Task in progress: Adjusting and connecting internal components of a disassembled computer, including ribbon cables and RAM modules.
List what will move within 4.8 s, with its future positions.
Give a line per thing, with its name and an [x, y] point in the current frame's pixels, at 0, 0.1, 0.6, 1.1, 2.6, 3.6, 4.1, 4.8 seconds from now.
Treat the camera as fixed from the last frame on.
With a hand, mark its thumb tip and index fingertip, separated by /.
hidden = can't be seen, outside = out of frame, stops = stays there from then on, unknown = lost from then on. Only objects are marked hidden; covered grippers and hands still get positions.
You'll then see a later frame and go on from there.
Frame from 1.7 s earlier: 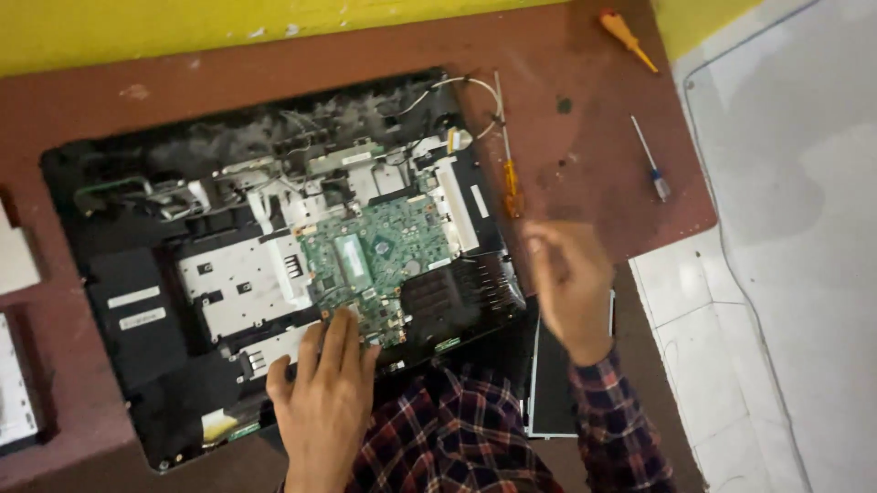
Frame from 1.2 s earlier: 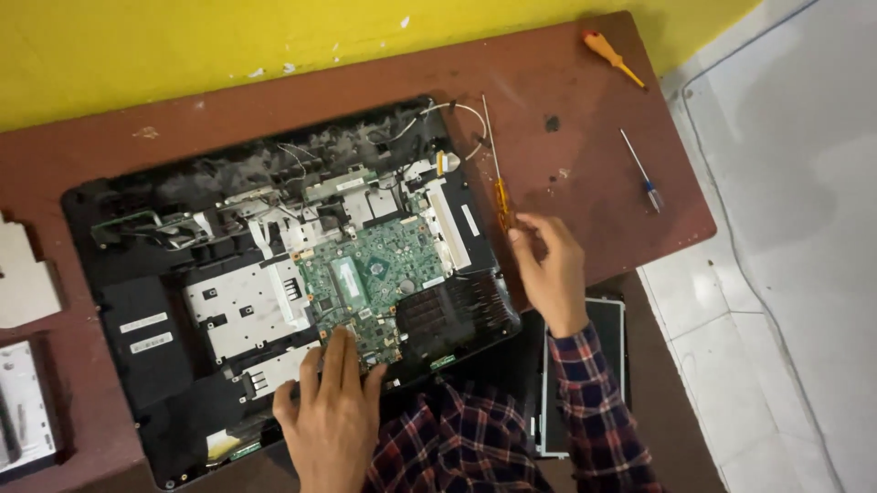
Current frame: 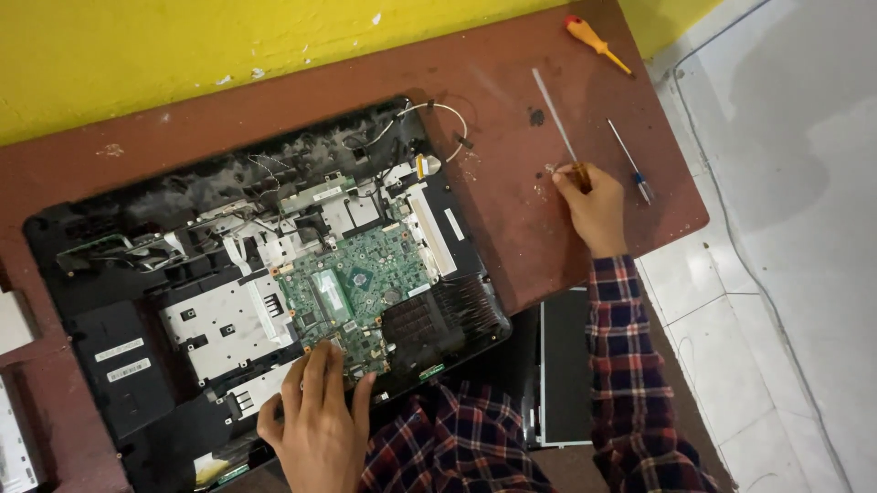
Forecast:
long screwdriver with translucent amber handle: [567, 144] [560, 145] [548, 145] [548, 145] hidden [359, 304] [370, 353] [398, 386]
left hand: [373, 375]/[334, 355] [374, 375]/[336, 357] [372, 373]/[335, 357] [370, 378]/[336, 355] [358, 371]/[322, 352] [335, 398]/[331, 392] [252, 404]/[265, 403] [233, 415]/[245, 411]
right hand: [558, 175]/[556, 177] [553, 178]/[550, 173] [545, 180]/[546, 180] [549, 175]/[549, 175] [367, 322]/[369, 323] [355, 376]/[352, 393] [394, 381]/[393, 365] [423, 400]/[417, 390]

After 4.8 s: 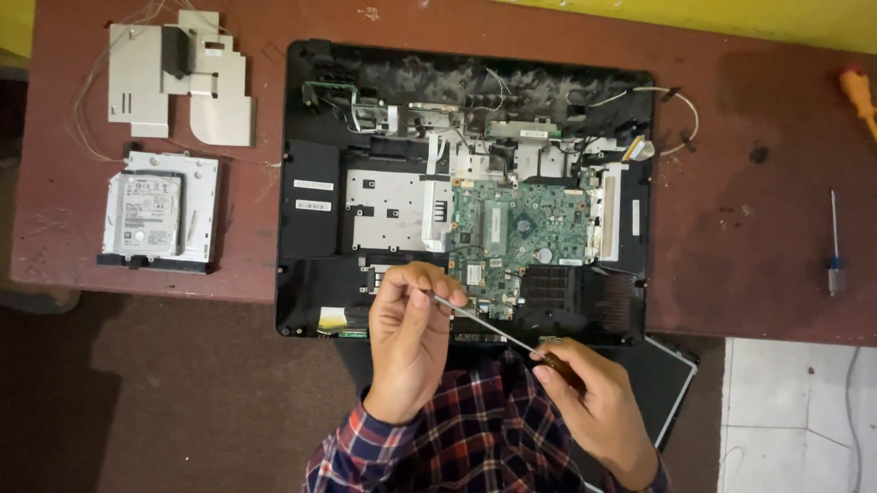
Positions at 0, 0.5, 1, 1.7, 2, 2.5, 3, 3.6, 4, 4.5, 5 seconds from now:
long screwdriver with translucent amber handle: [518, 342] [526, 347] [531, 347] [528, 346] [534, 341] [536, 343] [538, 335] [547, 326] [598, 300] [618, 287] [691, 277]
tiny screw: [429, 292] [438, 303] [445, 301] [452, 294] [452, 294] [455, 297] [453, 283] [471, 281] [538, 246] [522, 212] [542, 200]
left hand: [420, 289]/[430, 292] [431, 301]/[443, 303] [441, 303]/[450, 304] [452, 296]/[456, 298] [450, 300]/[454, 294] [448, 295]/[456, 297] [452, 287]/[460, 284] [454, 296]/[456, 279] [495, 310]/[481, 276] stops
right hand: [540, 367]/[530, 355] [550, 369]/[530, 365] [556, 370]/[535, 359] [552, 371]/[536, 356] [559, 363]/[550, 349] [560, 364]/[553, 347] [557, 356]/[553, 340] [566, 348]/[560, 331] [615, 340]/[611, 309] [638, 328]/[660, 305] [714, 313]/[758, 294]

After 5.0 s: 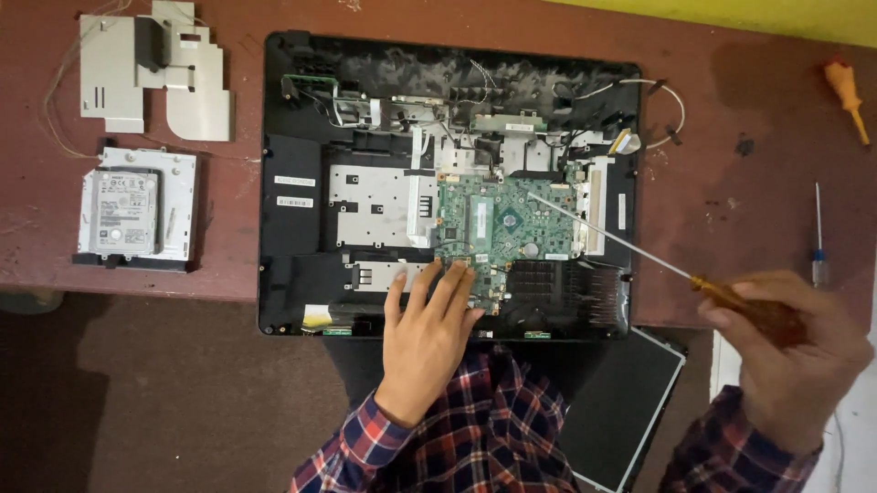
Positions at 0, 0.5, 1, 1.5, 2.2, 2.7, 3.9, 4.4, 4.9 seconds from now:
long screwdriver with translucent amber handle: [678, 271] [688, 243] [676, 217] [707, 200] [662, 210] [585, 215] [567, 209] [561, 210] [556, 211]
tiny screw: [530, 194] [518, 192] [518, 179] [525, 166] [492, 242] [479, 263] [476, 254] [471, 256] [467, 256]
left hand: [481, 306]/[469, 272] [485, 311]/[468, 273] [485, 310]/[468, 273] [506, 351]/[468, 272] [453, 308]/[469, 275] stops
right hand: [701, 307]/[745, 288] [735, 268]/[786, 252] [722, 240]/[780, 214] [764, 220]/[803, 196] [712, 201]/[760, 154] [598, 207]/[633, 168] [586, 199]/[617, 170] [575, 199]/[609, 168] [567, 203]/[604, 170]

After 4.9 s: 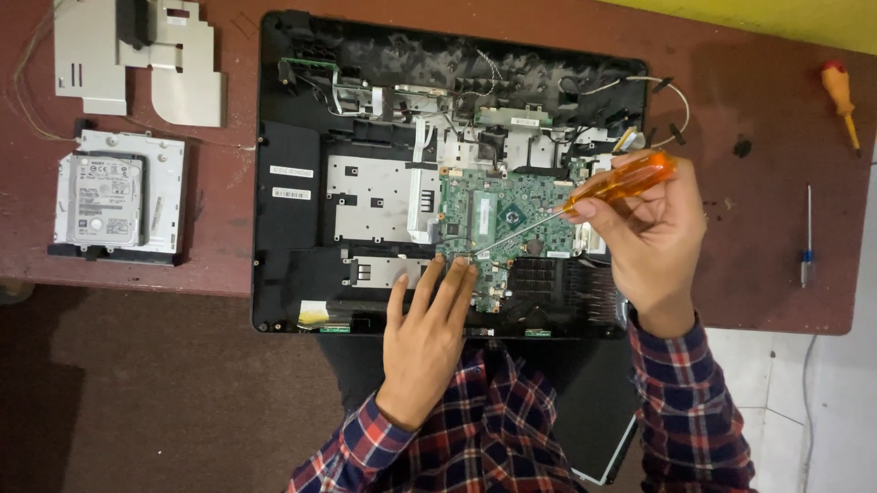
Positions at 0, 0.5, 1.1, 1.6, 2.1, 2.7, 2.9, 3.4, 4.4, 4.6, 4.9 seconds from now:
long screwdriver with translucent amber handle: [567, 210] [553, 219] [532, 248] [529, 256] [531, 262] [532, 261] [521, 267] [531, 258] [672, 296] [669, 316] [672, 330]
tiny screw: [474, 253] [470, 255] hidden hidden hidden hidden hidden hidden [507, 276] [503, 283] [501, 288]
left hand: [453, 303]/[470, 267] [454, 301]/[472, 267] [456, 301]/[472, 266] [456, 300]/[471, 266] [456, 303]/[470, 268] [455, 302]/[471, 267] [456, 301]/[471, 268] [455, 301]/[471, 268] [483, 295]/[479, 269] [487, 293]/[499, 282] [491, 293]/[504, 301]
right hand: [579, 202]/[618, 168] [553, 221]/[590, 182] [513, 259]/[520, 239] [514, 272]/[535, 233] [516, 276]/[537, 237] [515, 272]/[519, 248] [505, 286]/[526, 243] [512, 274]/[520, 245] [719, 300]/[767, 288] [719, 326]/[772, 312] [720, 345]/[774, 330]

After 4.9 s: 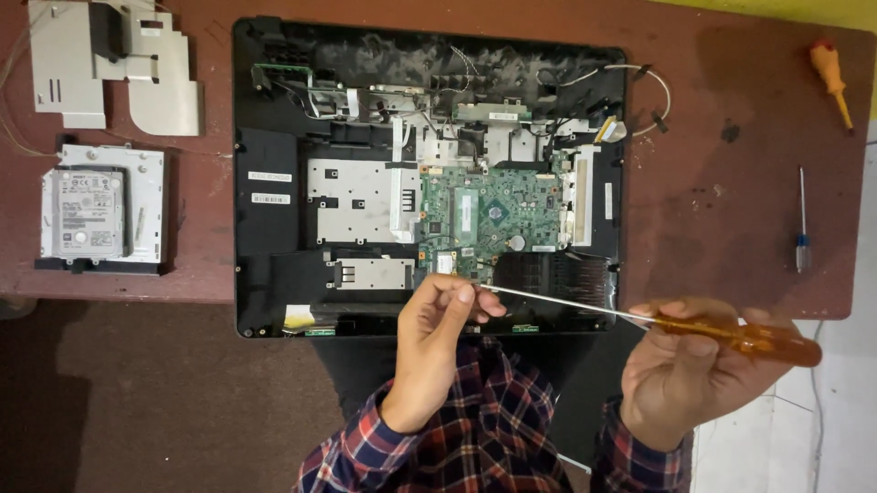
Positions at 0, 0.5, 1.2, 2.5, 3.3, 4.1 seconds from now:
long screwdriver with translucent amber handle: [652, 320] [667, 329] [663, 328] [644, 318] [640, 331] [627, 322]
tiny screw: [478, 285] [484, 301] hidden hidden [471, 323] [470, 323]
left hand: [466, 290]/[481, 298] [471, 308]/[484, 300] [476, 318]/[480, 305] [483, 325]/[481, 323] [467, 324]/[476, 314] [481, 328]/[485, 308]
right hand: [699, 333]/[753, 316] [719, 341]/[770, 321] [731, 336]/[772, 307] [712, 316]/[735, 292] [694, 343]/[734, 310] [683, 328]/[716, 296]

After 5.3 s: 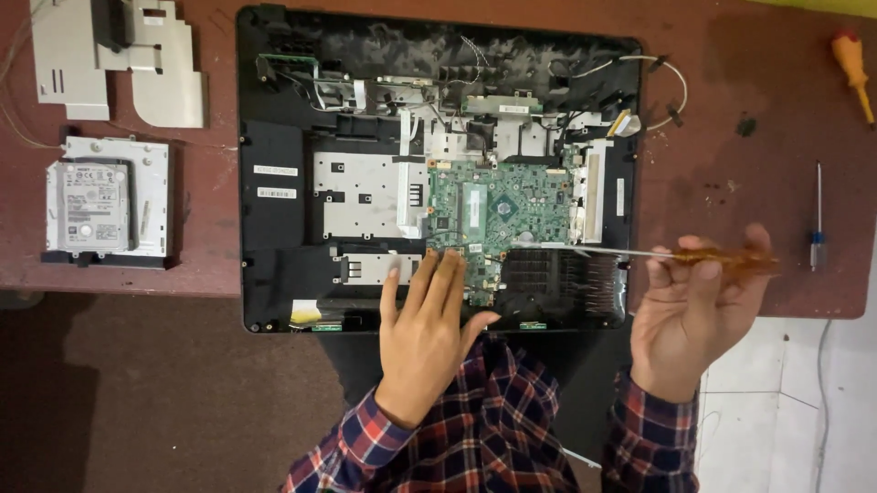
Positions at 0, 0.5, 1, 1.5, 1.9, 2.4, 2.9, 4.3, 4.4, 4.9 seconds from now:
long screwdriver with translucent amber handle: [655, 255] [646, 217] [624, 201] [621, 206] [666, 238] [649, 248] [647, 249] [628, 257] [624, 251] [615, 238]
tiny screw: [513, 244] [498, 229] [497, 212] [489, 220] [551, 243] [513, 255] [517, 256] [488, 261] [484, 258] [477, 248]
left hand: [499, 312]/[459, 261] [445, 298]/[461, 260] [447, 293]/[458, 261] [443, 296]/[456, 261] [479, 265]/[444, 258] [460, 259]/[432, 265] [474, 276]/[453, 253] [482, 295]/[458, 256] [486, 300]/[457, 259] [502, 318]/[453, 258]
right hand: [711, 265]/[750, 230] [706, 216]/[734, 179] [674, 202]/[700, 164] [678, 206]/[703, 167] [725, 246]/[734, 211] [701, 255]/[715, 225] [699, 254]/[713, 223] [675, 253]/[718, 220] [669, 250]/[714, 211] [652, 241]/[714, 192]

